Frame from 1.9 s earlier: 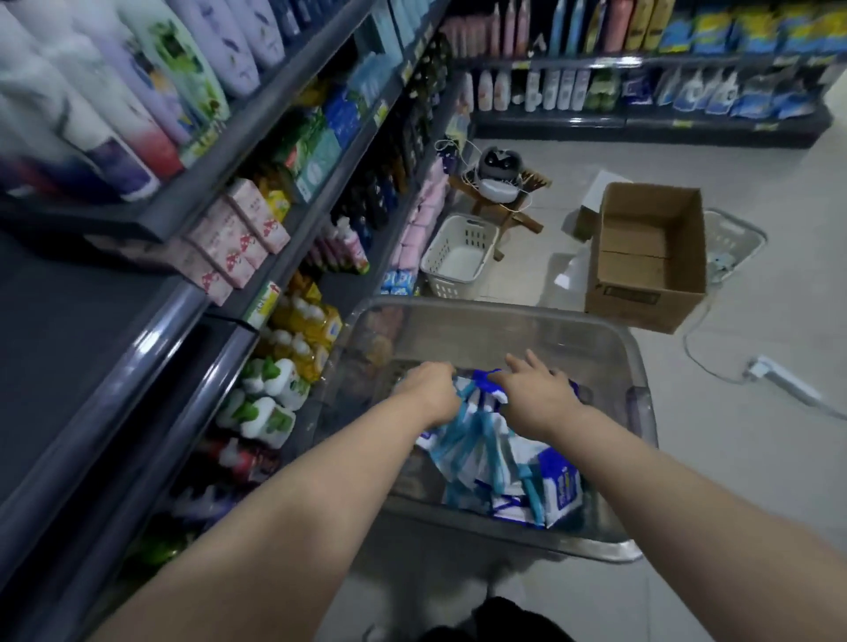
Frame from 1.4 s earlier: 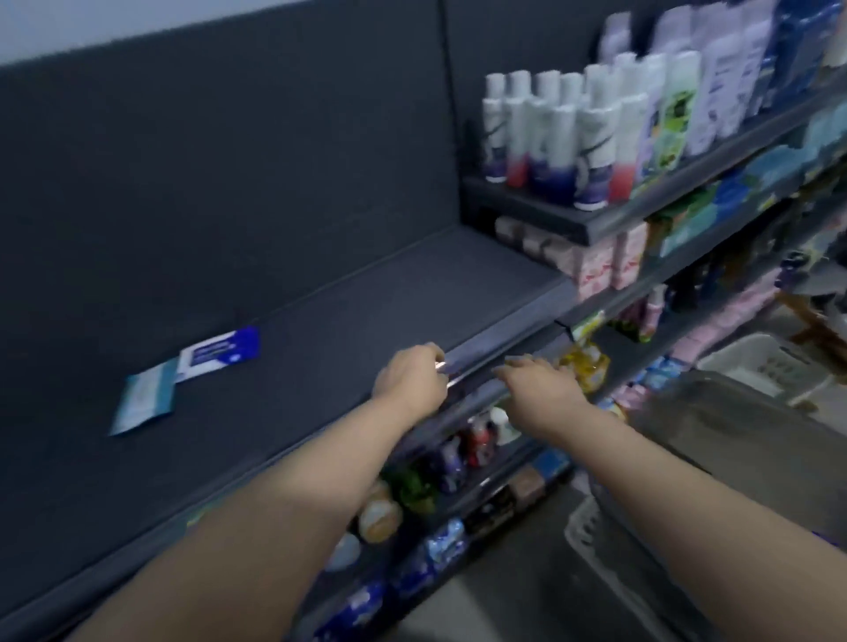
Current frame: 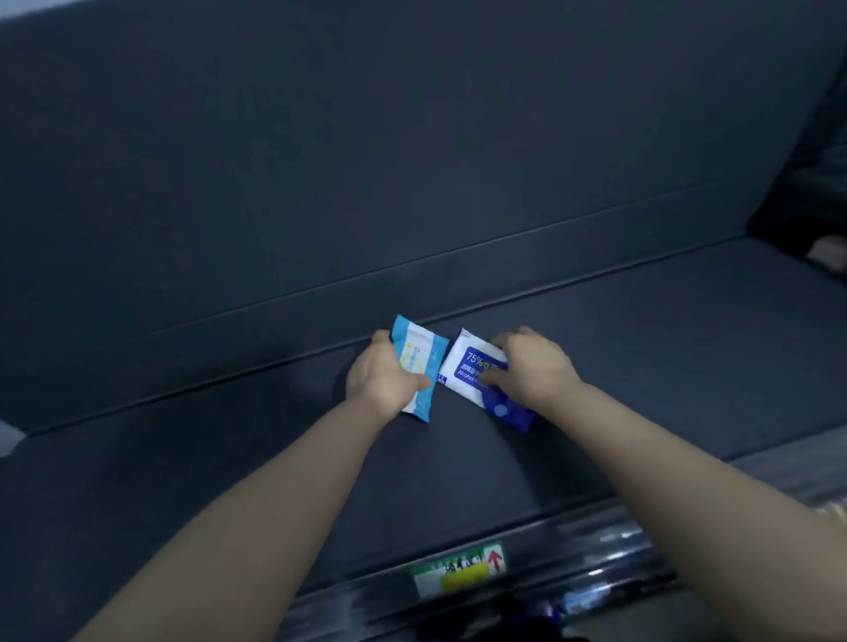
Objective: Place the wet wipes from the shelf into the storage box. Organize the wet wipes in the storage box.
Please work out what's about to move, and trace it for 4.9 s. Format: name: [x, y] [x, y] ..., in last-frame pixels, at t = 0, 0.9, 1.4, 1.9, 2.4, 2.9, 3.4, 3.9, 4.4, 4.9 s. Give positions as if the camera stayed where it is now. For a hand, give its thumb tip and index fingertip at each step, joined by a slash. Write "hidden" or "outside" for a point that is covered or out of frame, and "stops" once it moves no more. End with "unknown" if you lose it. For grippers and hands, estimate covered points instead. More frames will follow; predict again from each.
teal and white wipes pack: [418, 364] outside outside outside outside outside outside outside stops
dark blue alcohol wipes pack: [484, 379] outside outside outside stops
left hand: [426, 376]/[395, 341] outside outside outside outside outside outside outside outside outside
right hand: [476, 373]/[493, 349] outside outside outside outside outside outside outside outside outside

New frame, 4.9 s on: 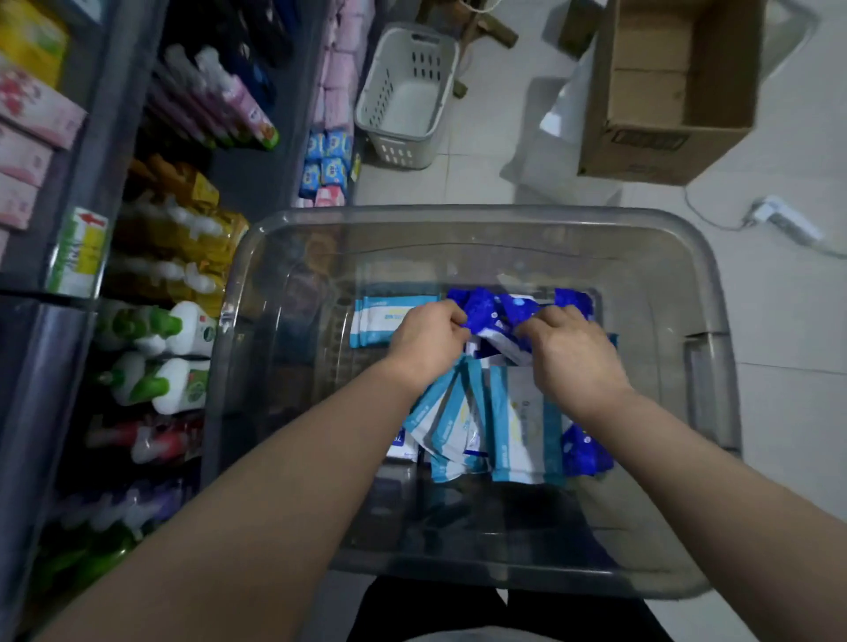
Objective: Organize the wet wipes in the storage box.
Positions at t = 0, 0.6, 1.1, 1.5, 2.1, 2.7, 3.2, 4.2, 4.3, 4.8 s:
dark blue alcohol wipes pack: [582, 445] [586, 429] [593, 387] [529, 372] [520, 389] [470, 381] [489, 404] hidden hidden hidden
dark blue alcohol wipes pack: [479, 312] [485, 308] [521, 312] [464, 312] [472, 333] [433, 388] [444, 386] [384, 441] stops
teal and white wipes pack: [525, 424] [525, 424] [525, 424] [525, 424] [525, 424] [525, 424] [525, 424] [525, 424] [525, 424] [515, 442]
left hand: [460, 327]/[460, 317] [521, 379]/[509, 359] [512, 318]/[507, 324] [424, 309]/[438, 295] [486, 312]/[497, 312] [450, 352]/[447, 351] [433, 346]/[453, 350] [351, 418]/[362, 406] [357, 426]/[376, 405] [501, 427]/[509, 383]
right hand: [546, 357]/[531, 346] [594, 378]/[575, 365] [601, 327]/[585, 302] [542, 288]/[538, 285] [516, 299]/[508, 299] [493, 367]/[482, 331] [503, 380]/[484, 361] [472, 462]/[432, 411] [464, 448]/[436, 402] [579, 416]/[551, 377]

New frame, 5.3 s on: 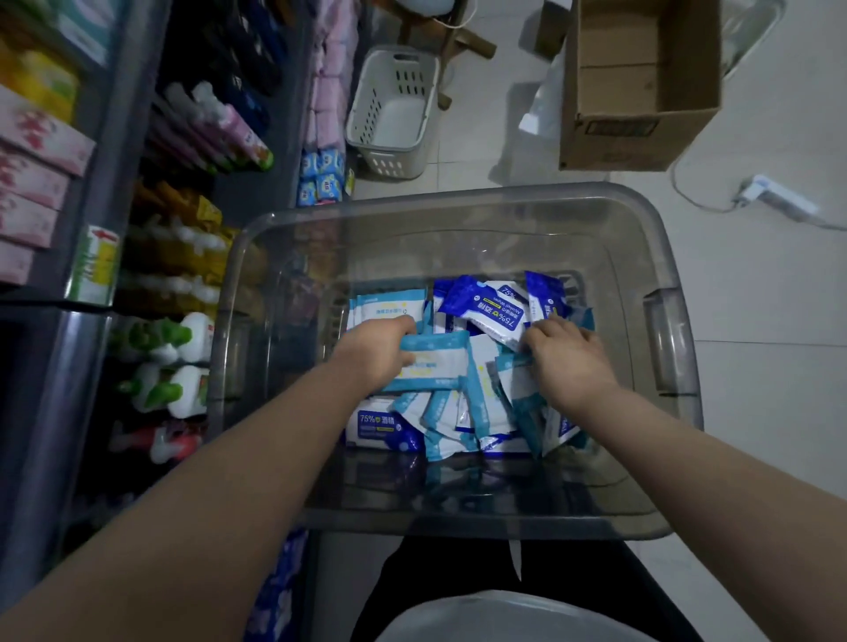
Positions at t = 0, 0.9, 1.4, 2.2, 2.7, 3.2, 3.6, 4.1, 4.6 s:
teal and white wipes pack: [426, 361] [398, 309] [381, 313] [381, 313] [381, 313] hidden hidden hidden hidden
teal and white wipes pack: hidden [427, 386] [427, 386] [394, 392] [390, 426] [395, 306] [389, 304] [379, 306] [379, 306]
left hand: [413, 351]/[410, 336] [369, 317]/[368, 308] [419, 340]/[420, 334] [378, 379]/[374, 368] [362, 405]/[374, 389] [365, 297]/[368, 278] [364, 321]/[383, 283] [354, 325]/[366, 282] [391, 385]/[393, 388]
right hand: [540, 356]/[522, 339] [415, 293]/[395, 255] [529, 358]/[508, 336] [477, 378]/[443, 355] [468, 385]/[438, 371] [441, 346]/[419, 323] [436, 348]/[404, 306] [426, 345]/[405, 305] [480, 370]/[444, 339]

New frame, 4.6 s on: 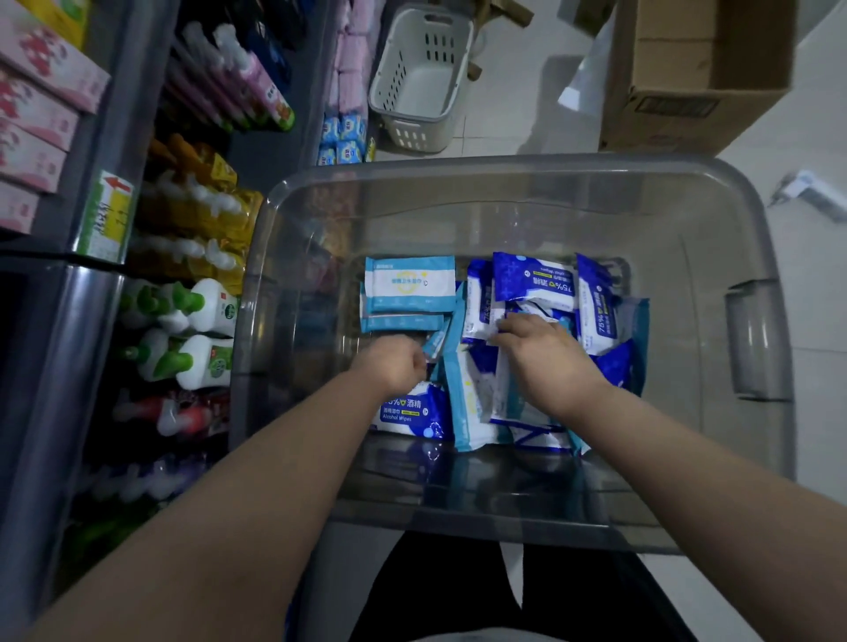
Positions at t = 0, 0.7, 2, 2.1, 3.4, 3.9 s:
dark blue alcohol wipes pack: [535, 282] [535, 282] [535, 282] [535, 282] [520, 301] [501, 317]
left hand: [420, 368]/[421, 371] [456, 378]/[439, 391] [396, 410]/[422, 374] [385, 400]/[418, 373] [481, 316]/[487, 278] [486, 285]/[479, 302]
right hand: [524, 358]/[484, 322] [518, 367]/[490, 342] [478, 382]/[449, 362] [476, 389]/[447, 366] [561, 334]/[570, 285] [535, 336]/[495, 278]

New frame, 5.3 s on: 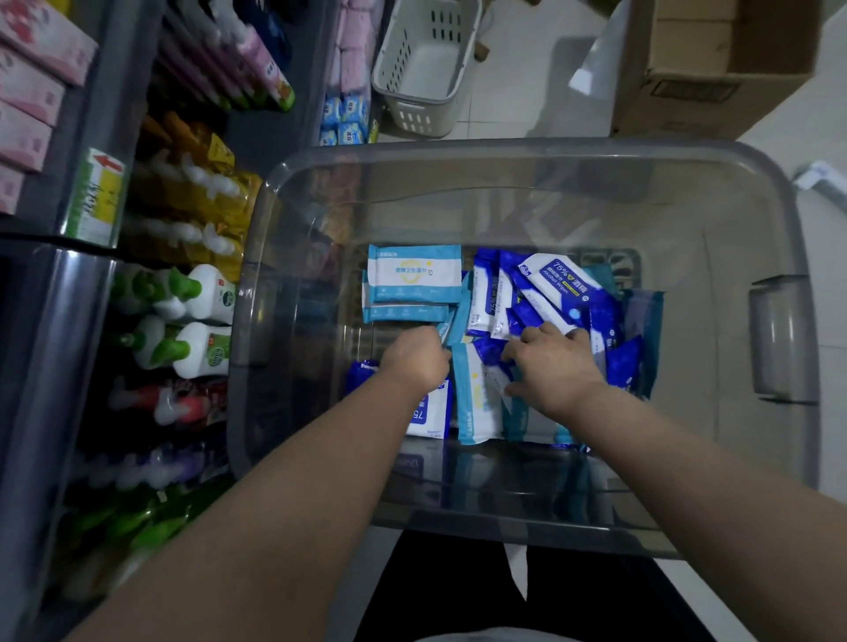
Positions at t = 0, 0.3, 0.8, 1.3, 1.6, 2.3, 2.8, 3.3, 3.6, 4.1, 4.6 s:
teal and white wipes pack: [454, 322] [460, 318] [438, 314] [408, 345] [401, 336] [391, 338] stops
dark blue alcohol wipes pack: hidden hidden hidden hidden hidden hidden [480, 295] [405, 403] [401, 403] [403, 393] [403, 393]
left hand: [448, 350]/[438, 355] [452, 347]/[441, 349] [403, 307]/[410, 308] [366, 351]/[381, 326] [374, 350]/[377, 324] [470, 333]/[453, 341] [479, 330]/[464, 324] [397, 390]/[398, 369] [400, 363]/[394, 367] [386, 344]/[383, 327] [482, 380]/[451, 379]
right hand: [505, 382]/[507, 347] [497, 374]/[488, 328] [500, 370]/[483, 337] [463, 354]/[441, 334] [452, 365]/[458, 347] [495, 340]/[500, 336] [492, 348]/[492, 321] [478, 368]/[456, 336] [444, 335]/[429, 315] [440, 314]/[423, 283] [536, 340]/[510, 329]

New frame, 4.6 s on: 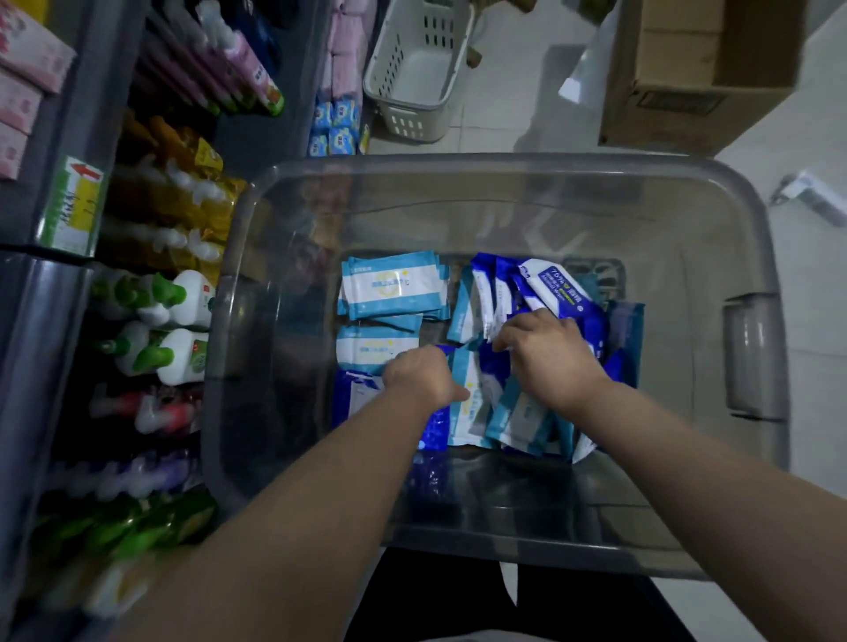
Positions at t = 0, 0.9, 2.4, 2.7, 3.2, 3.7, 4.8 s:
teal and white wipes pack: [466, 394] [405, 329] [390, 351] stops
dark blue alcohol wipes pack: hidden [605, 379] [612, 405] [617, 404] [584, 356] [403, 429] [399, 408]
teal and white wipes pack: hidden hidden hidden hidden [579, 407] [579, 407] [551, 379]
left hand: [465, 390]/[434, 389] [366, 331]/[382, 316] [553, 350]/[532, 354] [557, 347]/[549, 350] [580, 351]/[544, 337] [379, 422]/[392, 393] [515, 365]/[519, 362]
right hand: [517, 351]/[493, 340] [461, 358]/[458, 329] [616, 359]/[589, 339] [609, 366]/[599, 339] [584, 303]/[574, 274] [443, 426]/[426, 394] [565, 326]/[567, 329]

